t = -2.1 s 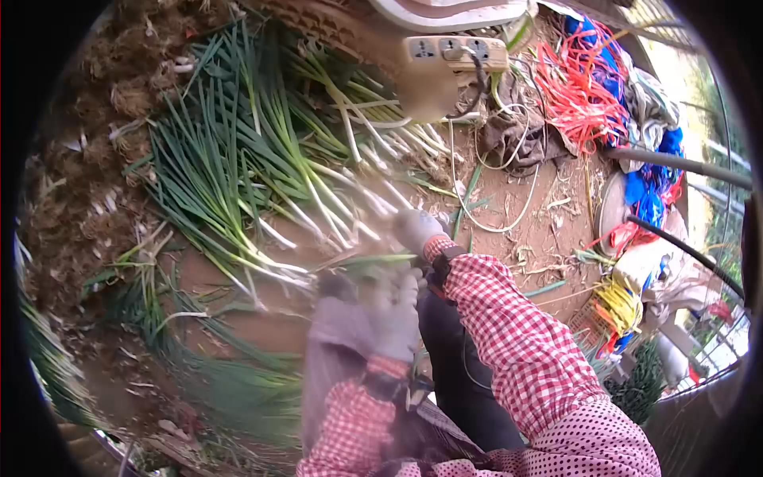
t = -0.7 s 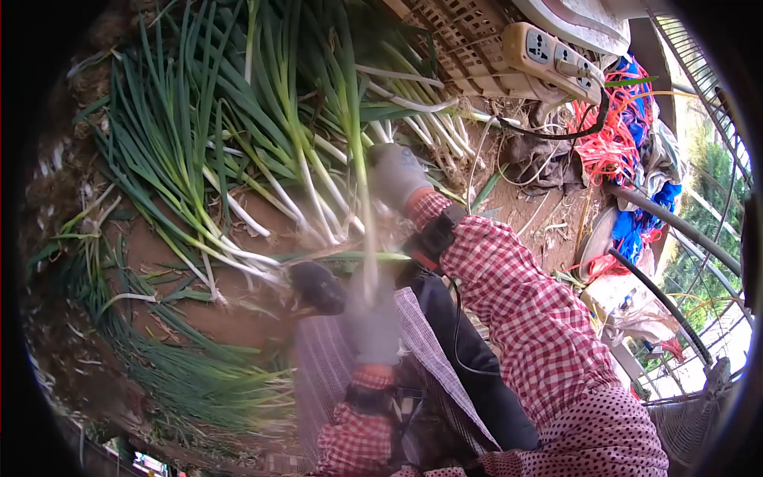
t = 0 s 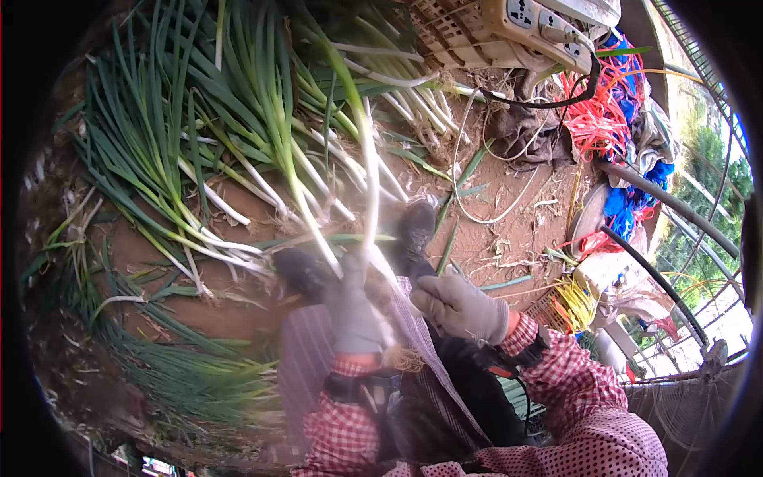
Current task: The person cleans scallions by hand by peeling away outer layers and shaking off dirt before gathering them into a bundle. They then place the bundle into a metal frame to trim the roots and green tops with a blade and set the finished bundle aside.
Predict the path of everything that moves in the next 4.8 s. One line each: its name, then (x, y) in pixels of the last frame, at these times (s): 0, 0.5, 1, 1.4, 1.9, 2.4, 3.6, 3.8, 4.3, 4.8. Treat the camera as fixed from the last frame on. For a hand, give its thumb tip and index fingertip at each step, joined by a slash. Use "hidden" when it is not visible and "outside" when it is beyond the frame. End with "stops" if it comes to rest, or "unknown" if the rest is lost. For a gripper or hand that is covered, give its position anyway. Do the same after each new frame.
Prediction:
pair of scallions: (364, 179) (373, 152) (335, 177) (335, 198) (241, 418) (130, 415) hidden hidden hidden hidden
bunch of scallions: hidden hidden hidden hidden hidden hidden (341, 110) (331, 130) (335, 141) (341, 144)
left hand: (346, 254)/(364, 257) (380, 257)/(390, 263) (335, 256)/(352, 259) (364, 298)/(385, 282) (150, 404)/(159, 379) unknown
right hand: (412, 296)/(420, 301) (450, 354)/(453, 347) (510, 347)/(508, 334) (321, 221)/(322, 221) (424, 439)/(412, 398) (499, 311)/(504, 304) (391, 145)/(386, 132) (382, 248)/(377, 240) (394, 96)/(397, 89) (408, 133)/(407, 130)

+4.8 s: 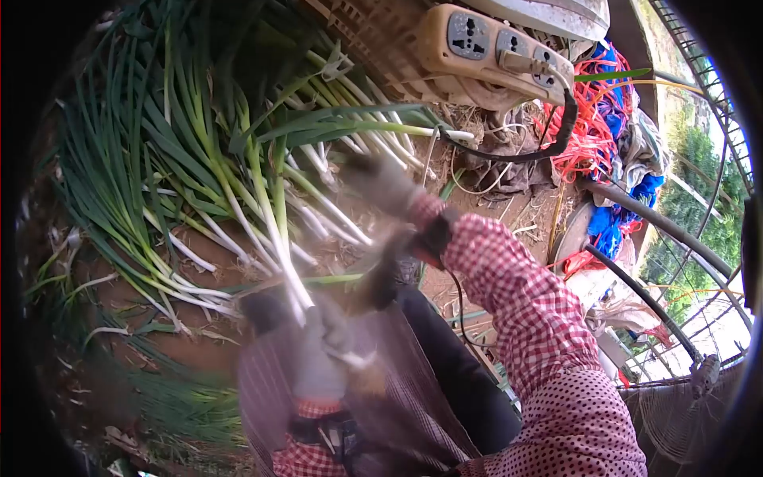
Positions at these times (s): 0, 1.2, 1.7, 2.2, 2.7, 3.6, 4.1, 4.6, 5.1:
bunch of scallions: (269, 215) (233, 258) (220, 253) (314, 272) (355, 379) (387, 378) (388, 405) outside outside
left hand: (312, 312)/(325, 297) (287, 390)/(307, 348) (283, 400)/(296, 360) (370, 414)/(385, 387) (378, 447)/(397, 441) (385, 435)/(394, 429) (409, 470)/(403, 468) outside outside
right hand: (351, 183)/(353, 177) (369, 159)/(407, 126) (362, 168)/(383, 158) (431, 365)/(413, 359) (397, 475)/(399, 454) (404, 432)/(395, 413) (383, 464)/(361, 454) outside outside

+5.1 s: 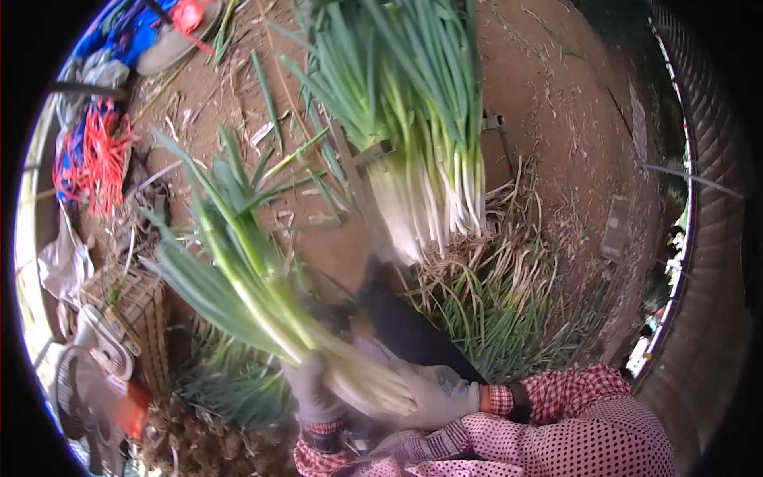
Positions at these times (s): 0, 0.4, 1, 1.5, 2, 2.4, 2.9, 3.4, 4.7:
bunch of scallions: (277, 316) (480, 74) (429, 113) (424, 101) (441, 97) (433, 107) (471, 124) (486, 131) (476, 134)
left hand: (313, 355)/(305, 315) (478, 108)/(424, 98) (424, 155)/(414, 152) (362, 58)/(360, 73) outside (358, 2)/outside (458, 101)/(467, 99) (434, 95)/(454, 96) (384, 127)/(416, 107)
right hand: (384, 413)/(389, 369) (461, 220)/(469, 184) (441, 216)/(467, 199) (441, 225)/(469, 205) (440, 225)/(466, 206) (437, 228)/(463, 211) (462, 199)/(476, 193) (475, 194)/(486, 191) (431, 207)/(438, 203)

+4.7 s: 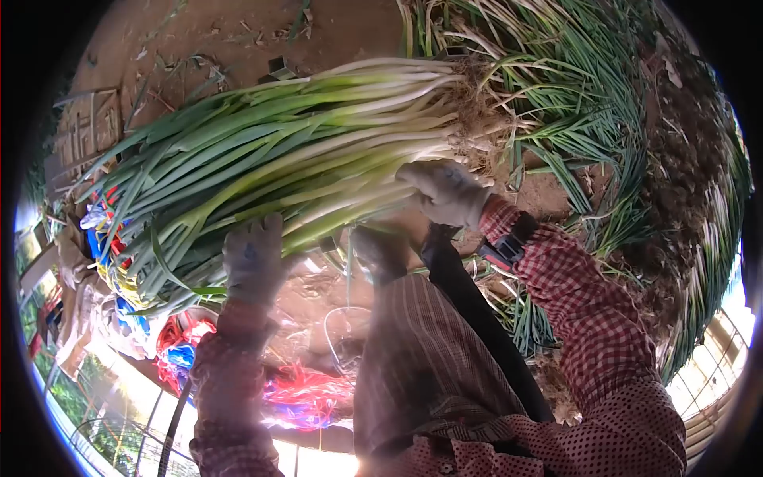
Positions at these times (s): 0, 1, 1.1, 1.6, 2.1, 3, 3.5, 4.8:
bunch of scallions: (292, 185) (313, 170) stops
left hand: (303, 253)/(273, 219) (300, 234)/(300, 215) (299, 231)/(300, 211) (347, 194)/(338, 183) (320, 207)/(320, 189) (342, 208)/(313, 175) (312, 214)/(292, 185) (325, 166)/(327, 140)
right hand: (404, 193)/(401, 177) (458, 186)/(455, 169) (464, 182)/(460, 162) (500, 126)/(500, 120) (464, 152)/(472, 139) (481, 126)/(496, 114) (436, 133)/(436, 120) (480, 150)/(476, 126)

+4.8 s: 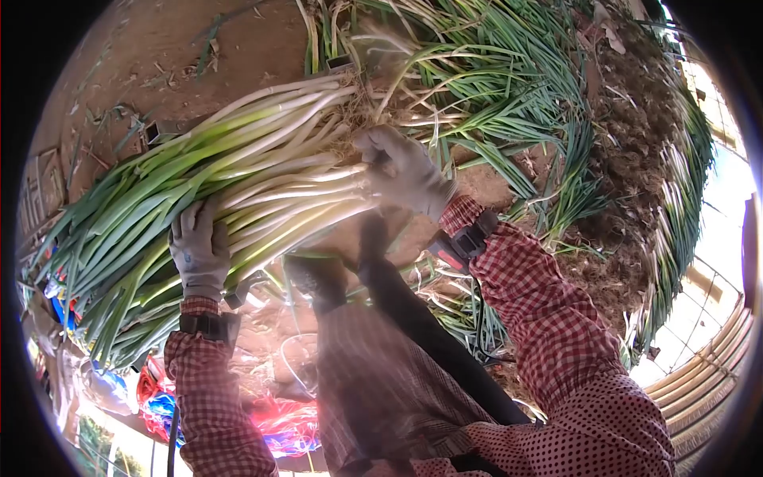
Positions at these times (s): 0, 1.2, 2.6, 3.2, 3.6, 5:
left hand: (217, 224)/(213, 197) (217, 222)/(214, 203) (228, 279)/(168, 227) (202, 278)/(157, 239) (202, 273)/(161, 239) (227, 244)/(207, 219)
right hand: (368, 172)/(359, 146) (385, 152)/(384, 141) (341, 160)/(339, 145) (315, 163)/(335, 126) (312, 163)/(326, 125) (251, 199)/(267, 192)

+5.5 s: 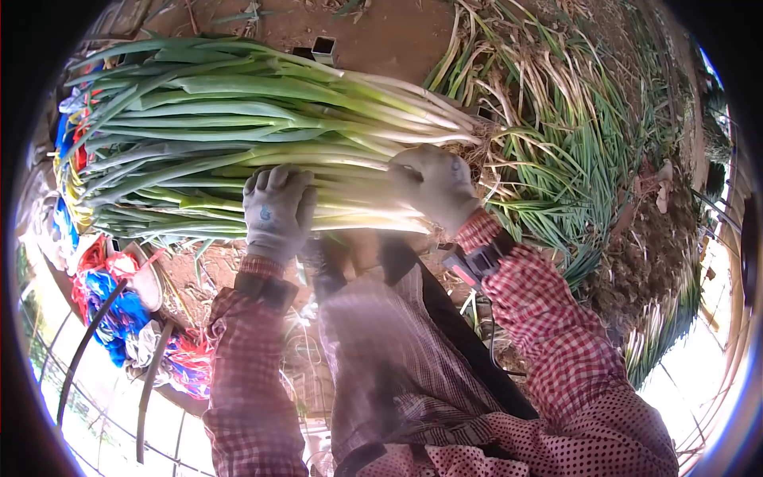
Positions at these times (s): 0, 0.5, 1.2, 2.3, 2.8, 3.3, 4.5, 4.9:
single scallion: (322, 162) (318, 186) (316, 192) (320, 193) (321, 165) (290, 194) (294, 185) (279, 189)
left hand: (309, 192)/(307, 175) (280, 180)/(290, 183) (288, 187)/(295, 191) (295, 186)/(300, 190) (302, 168)/(300, 172) (249, 186)/(259, 182) (231, 178)/(243, 161) (233, 183)/(242, 165)
right hand: (392, 173)/(397, 172) (396, 218)/(404, 199) (348, 201)/(354, 199) (361, 199)/(369, 198) (416, 202)/(422, 179) (345, 214)/(346, 195) (514, 322)/(520, 314) (283, 195)/(294, 181)

